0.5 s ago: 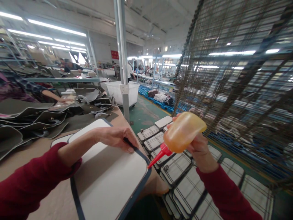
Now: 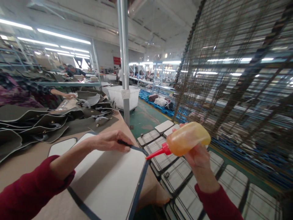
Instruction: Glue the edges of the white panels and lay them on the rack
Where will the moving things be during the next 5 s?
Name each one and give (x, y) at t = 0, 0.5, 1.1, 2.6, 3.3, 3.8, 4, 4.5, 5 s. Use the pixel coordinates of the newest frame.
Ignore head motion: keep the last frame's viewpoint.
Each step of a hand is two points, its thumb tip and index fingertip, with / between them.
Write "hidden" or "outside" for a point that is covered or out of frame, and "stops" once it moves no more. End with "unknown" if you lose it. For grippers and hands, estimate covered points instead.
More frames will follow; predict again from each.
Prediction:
yellow glue bottle with red nozzle: (186, 139) (183, 141) (180, 144) (180, 149) (176, 144) (165, 141) (159, 142) (146, 141) (127, 145)
white panel with dark trim: (108, 183) (107, 178) (102, 178) (97, 171) (102, 174) (101, 172) (100, 173) (87, 178) (74, 183)
right hand: (197, 141)/(189, 126) (192, 142)/(186, 128) (190, 146)/(183, 131) (188, 153)/(185, 136) (181, 148)/(184, 134) (169, 144)/(172, 130) (164, 143)/(166, 130) (149, 143)/(152, 130) (129, 146)/(133, 132)

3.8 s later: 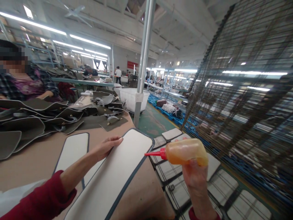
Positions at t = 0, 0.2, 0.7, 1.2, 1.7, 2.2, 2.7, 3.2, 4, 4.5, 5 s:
yellow glue bottle with red nozzle: (185, 152) (178, 152) (164, 148) (145, 150) (129, 157) (152, 134) (146, 132) (146, 135) (146, 137) (139, 126) (137, 127)
white panel with dark trim: (115, 173) (114, 173) (101, 175) (88, 178) (86, 170) (67, 170) (51, 178) (51, 177) (101, 171) (91, 175) (86, 172)
left hand: (128, 142)/(123, 142) (125, 141)/(121, 142) (115, 138)/(111, 141) (106, 137)/(101, 139) (101, 133)/(96, 135) (87, 135)/(89, 135) (84, 142)/(88, 144) (84, 141)/(86, 143) (83, 150)/(80, 148) (86, 147)/(82, 147) (88, 141)/(84, 142)
right hand: (191, 156)/(192, 141) (184, 154)/(185, 140) (168, 151)/(171, 138) (149, 152)/(151, 137) (131, 161)/(136, 143) (158, 132)/(155, 125) (149, 131)/(149, 119) (150, 136)/(149, 122) (152, 135)/(151, 128) (143, 124)/(144, 118) (140, 126)/(142, 118)

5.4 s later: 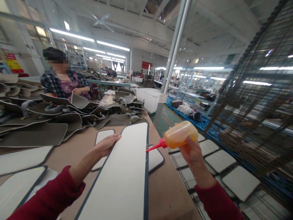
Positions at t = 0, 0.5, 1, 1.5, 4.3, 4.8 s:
yellow glue bottle with red nozzle: (179, 135) (183, 141) (187, 148) (188, 151) (181, 169) (167, 167)
left hand: (126, 138)/(122, 139) (126, 137)/(124, 137) (124, 137)/(124, 136) (124, 136)/(127, 133) unknown
right hand: (187, 134)/(182, 123) (192, 142)/(185, 128) (197, 150)/(187, 133) (200, 155)/(188, 136) (188, 176)/(189, 156) (179, 164)/(169, 159)

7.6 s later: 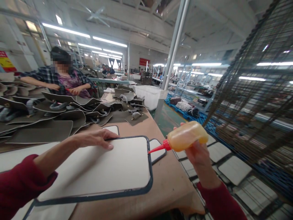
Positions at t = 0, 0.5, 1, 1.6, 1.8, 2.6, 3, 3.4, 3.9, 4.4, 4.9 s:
yellow glue bottle with red nozzle: (186, 136) (186, 138) (183, 141) (183, 144) (185, 143) (184, 145) (183, 145) (181, 143) (176, 141) (172, 141) (171, 144)
white panel with dark trim: hidden (102, 168) (102, 165) (102, 162) (103, 161) (114, 160) (117, 161) (121, 158) stops
right hand: (195, 138)/(190, 124) (196, 141)/(189, 125) (192, 143)/(185, 128) (192, 147)/(188, 129) (193, 148)/(189, 131) (190, 148)/(192, 136) (187, 146)/(191, 135) (185, 144)/(188, 133) (179, 143)/(182, 133) (175, 141)/(178, 131) (175, 144)/(175, 134)

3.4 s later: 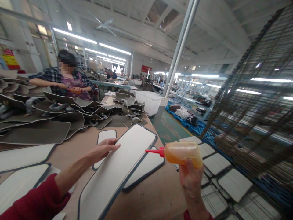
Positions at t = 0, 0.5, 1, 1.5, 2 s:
yellow glue bottle with red nozzle: (182, 153) (177, 151) (173, 151) (172, 154) (170, 156)
left hand: (123, 147)/(126, 145) (124, 146)/(125, 144) (125, 143)/(125, 143) (127, 141)/(125, 142) (126, 139)/(123, 141)
right hand: (186, 156)/(189, 143) (181, 153)/(183, 142) (177, 152)/(179, 141) (177, 155)/(176, 144) (174, 157)/(175, 143)

